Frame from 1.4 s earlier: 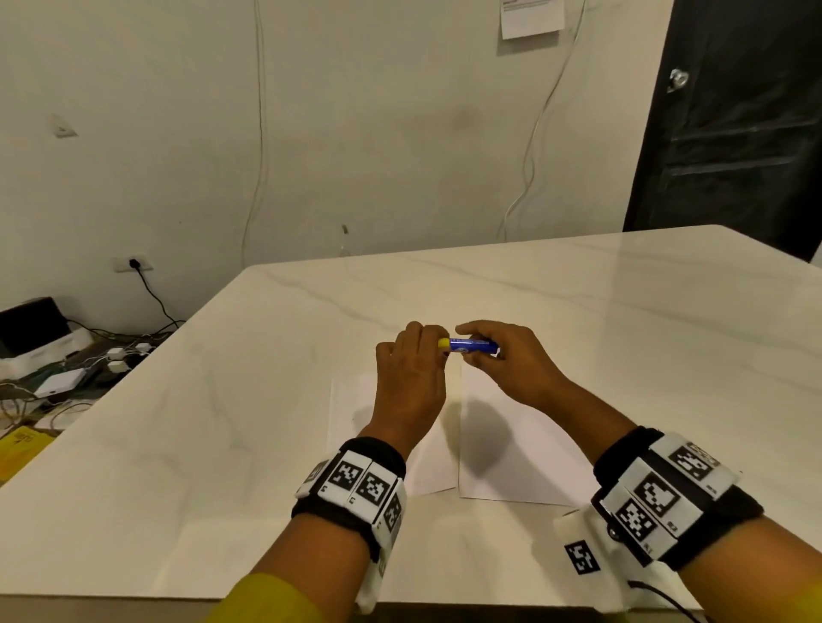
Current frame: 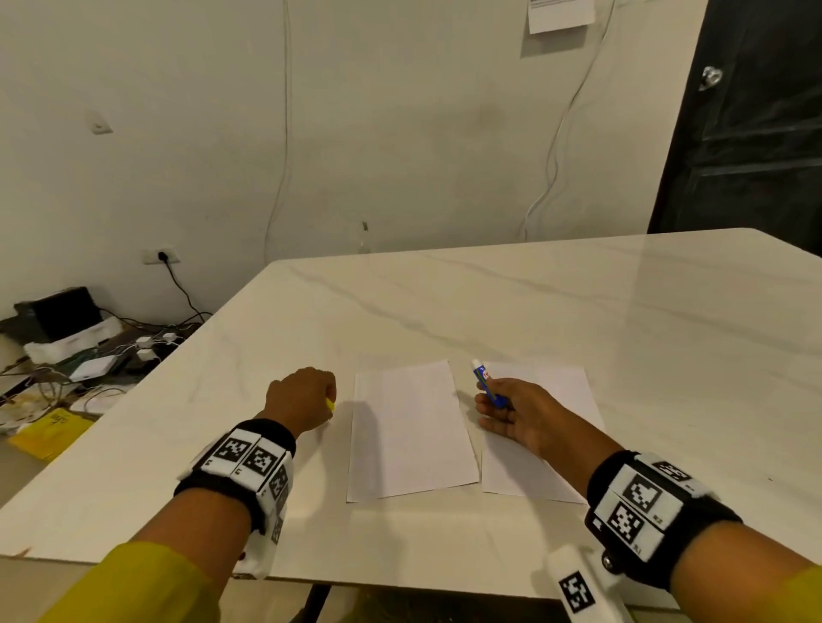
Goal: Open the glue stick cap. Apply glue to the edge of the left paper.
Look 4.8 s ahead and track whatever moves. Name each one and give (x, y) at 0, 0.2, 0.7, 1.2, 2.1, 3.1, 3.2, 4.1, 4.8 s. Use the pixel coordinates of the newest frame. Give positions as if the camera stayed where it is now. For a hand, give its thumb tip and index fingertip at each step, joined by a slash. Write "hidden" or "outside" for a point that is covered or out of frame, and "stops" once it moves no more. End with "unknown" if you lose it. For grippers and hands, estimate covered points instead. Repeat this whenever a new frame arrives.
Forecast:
blue glue stick: (488, 385) (486, 387) (444, 347) (438, 348) (424, 326) (406, 324) (412, 325) (410, 315) (407, 314)
yellow glue stick cap: (330, 405) (322, 420) (332, 420) stops
left hand: (324, 404)/(330, 399) (310, 423)/(322, 413) (381, 364)/(381, 317) (425, 330)/(422, 336) (430, 310)/(377, 250) (411, 299)/(362, 256) (413, 300)/(372, 257) (409, 293)/(374, 243) (406, 292)/(385, 244)
right hand: (487, 383)/(477, 386) (484, 387)/(476, 390) (447, 351)/(441, 348) (424, 359)/(432, 339) (433, 325)/(446, 357) (416, 314)/(393, 323) (427, 315)/(401, 309) (421, 306)/(401, 326) (419, 306)/(397, 335)

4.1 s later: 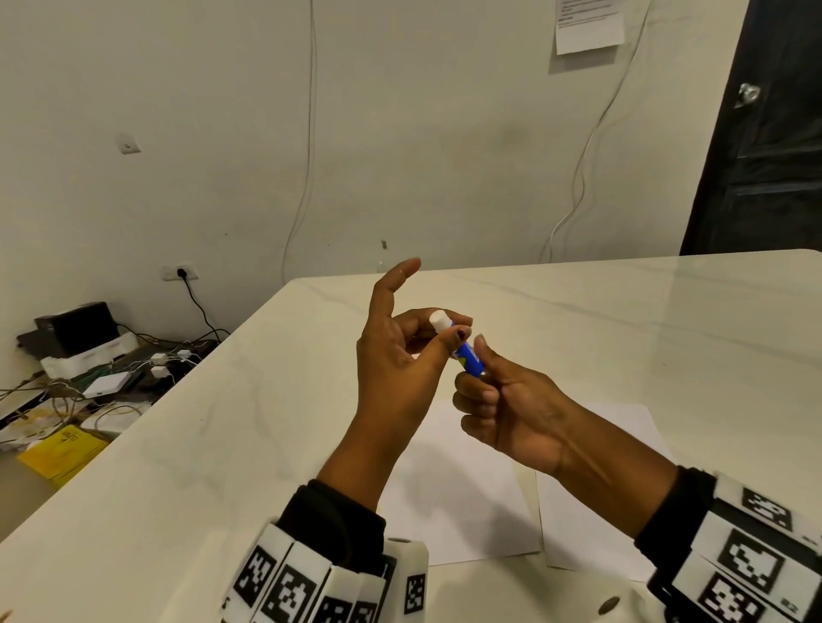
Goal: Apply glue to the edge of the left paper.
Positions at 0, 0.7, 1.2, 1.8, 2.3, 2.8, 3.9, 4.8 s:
blue glue stick: (462, 348) (458, 346) (448, 345) (452, 339) (466, 367) (490, 373) (482, 380) (497, 404)
left hand: (464, 322)/(424, 262) (459, 321)/(435, 264) (441, 309)/(405, 269) (443, 320)/(409, 274) (433, 382)/(403, 327) (481, 490)/(475, 407) (471, 503)/(482, 411) (475, 502)/(465, 427)
right hand: (473, 336)/(450, 360) (469, 336)/(446, 371) (464, 348)/(438, 348) (465, 342)/(442, 352) (479, 363)/(471, 378) (493, 368)/(498, 370) (484, 377)/(481, 373) (497, 402)/(494, 396)

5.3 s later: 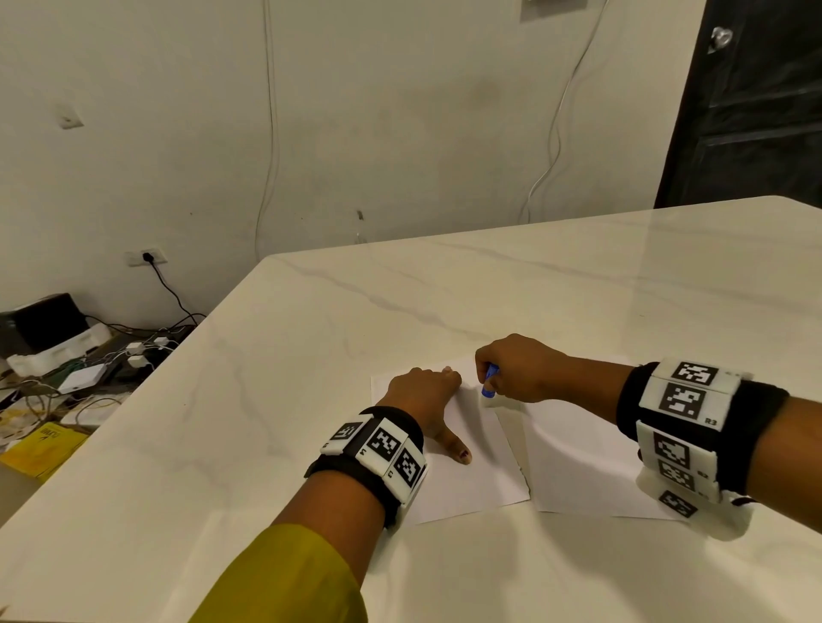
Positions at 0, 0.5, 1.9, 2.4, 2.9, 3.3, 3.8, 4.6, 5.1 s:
blue glue stick: (489, 384) (500, 399) (526, 465) (527, 468) (509, 424) (495, 382) (477, 346) (541, 379) (596, 357)
white paper sheet: (448, 439) (448, 439) (448, 439) (448, 439) (448, 439) (448, 439) (448, 439) (463, 455) (469, 434)
white paper sheet: (601, 437) (601, 437) (601, 437) (601, 437) (601, 437) (601, 437) (601, 437) (628, 429) (679, 422)
left hand: (466, 459)/(451, 390) (466, 459)/(453, 382) (466, 459)/(452, 386) (466, 459)/(454, 380) (467, 459)/(455, 381) (467, 461)/(453, 384) (466, 460)/(456, 386) (493, 435)/(426, 412) (491, 420)/(429, 426)
right hand: (488, 381)/(483, 378) (498, 396)/(491, 393) (528, 461)/(513, 463) (527, 461)/(512, 464) (510, 421)/(499, 420) (494, 385)/(488, 381) (483, 347)/(478, 344) (544, 352)/(553, 388) (600, 330)/(606, 368)

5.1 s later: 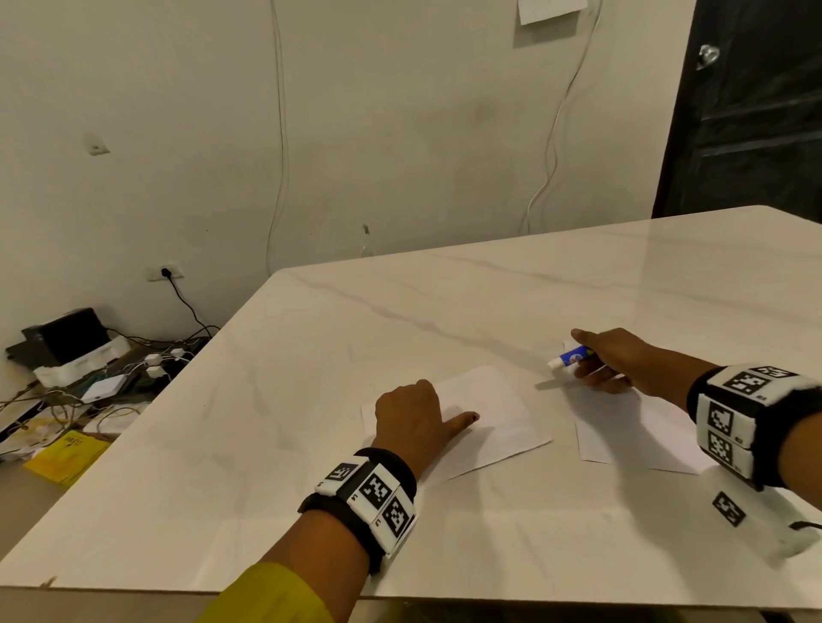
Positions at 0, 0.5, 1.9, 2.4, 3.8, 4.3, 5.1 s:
blue glue stick: (572, 357) (517, 357) (516, 372) (530, 393) (542, 355) (545, 368) (538, 373)
white paper sheet: (456, 426) (457, 431) (457, 431) (457, 431) (457, 432) (455, 440) (469, 451)
left hand: (475, 414)/(420, 419) (497, 464)/(488, 408) (498, 464)/(490, 409) (499, 465)/(489, 409) (483, 448)/(479, 398) (441, 410)/(415, 381) (452, 393)/(440, 379)
right hand: (575, 333)/(580, 367) (514, 356)/(512, 358) (520, 366)/(511, 369) (534, 385)/(523, 386) (539, 351)/(535, 353) (544, 364)/(540, 368) (534, 370)/(529, 371)

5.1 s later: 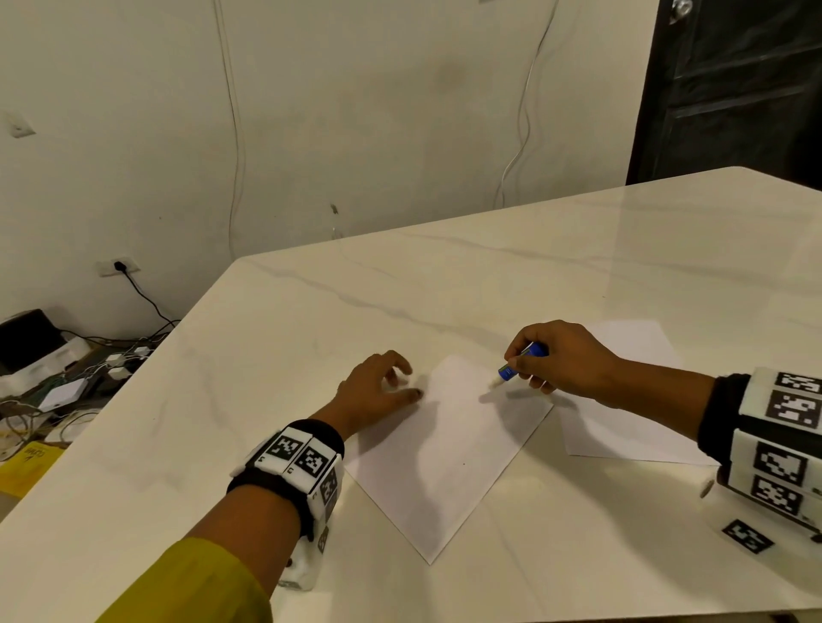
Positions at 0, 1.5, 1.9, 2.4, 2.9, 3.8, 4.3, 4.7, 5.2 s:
blue glue stick: (518, 364) (494, 333) (487, 336) (491, 345) (498, 366) (524, 419) (545, 450) (553, 471) (551, 408)
left hand: (427, 390)/(413, 374) (487, 457)/(472, 376) (486, 457)/(473, 378) (487, 457)/(474, 378) (488, 458)/(473, 378) (486, 456)/(470, 378) (486, 456)/(470, 378) (486, 457)/(471, 378) (478, 440)/(439, 379)
right hand: (513, 360)/(508, 361) (499, 331)/(494, 332) (496, 334)/(487, 336) (499, 345)/(491, 344) (508, 363)/(497, 361) (538, 419)/(518, 416) (551, 443)/(531, 439) (557, 465)/(535, 458) (551, 403)/(542, 407)

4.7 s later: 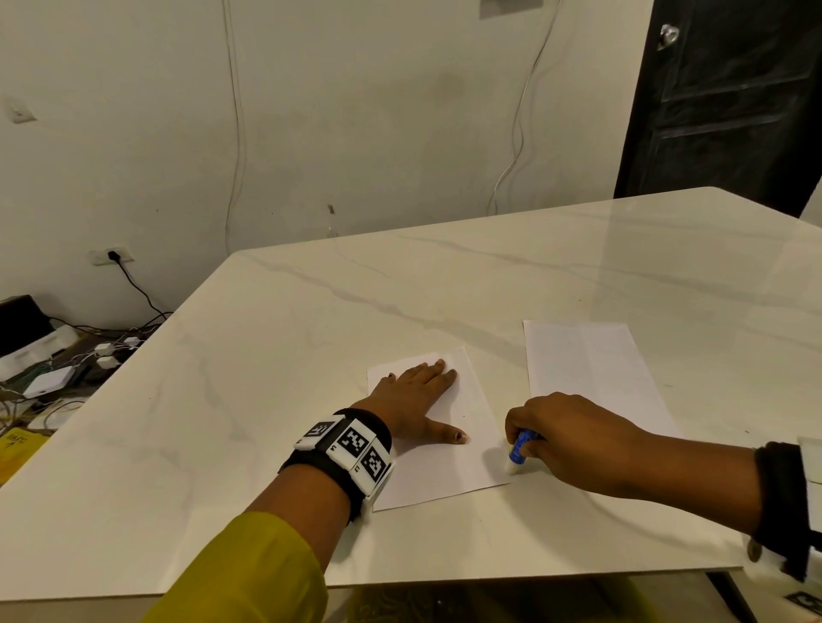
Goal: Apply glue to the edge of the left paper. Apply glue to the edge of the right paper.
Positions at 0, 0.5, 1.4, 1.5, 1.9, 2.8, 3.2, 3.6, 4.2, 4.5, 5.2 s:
blue glue stick: (520, 450) (520, 392) (469, 357) (466, 356) (469, 368) (507, 421) (515, 438) (512, 448) (539, 366) (484, 418) (468, 360)
white paper sheet: (441, 429) (428, 432) (411, 442) (411, 442) (411, 442) (411, 442) (411, 442) (411, 442) (331, 408) (314, 413) (314, 413)
white paper sheet: (591, 380) (591, 380) (591, 380) (591, 380) (591, 380) (591, 380) (591, 380) (591, 380) (591, 384) (540, 416) (546, 444)
left hand: (463, 439)/(453, 369) (455, 423)/(424, 369) (464, 449)/(460, 386) (462, 451)/(459, 389) (461, 452)/(454, 392) (466, 454)/(442, 409) (466, 451)/(442, 406) (464, 451)/(445, 397) (380, 403)/(377, 364) (428, 404)/(431, 366) (476, 450)/(469, 390)
right hand: (524, 443)/(505, 438) (519, 387)/(512, 390) (473, 354)/(467, 352) (470, 355)/(464, 353) (475, 367)/(466, 364) (512, 417)/(499, 416) (519, 432)/(505, 432) (512, 441)/(499, 442) (549, 345)/(559, 385) (495, 405)/(516, 431) (475, 358)/(470, 357)

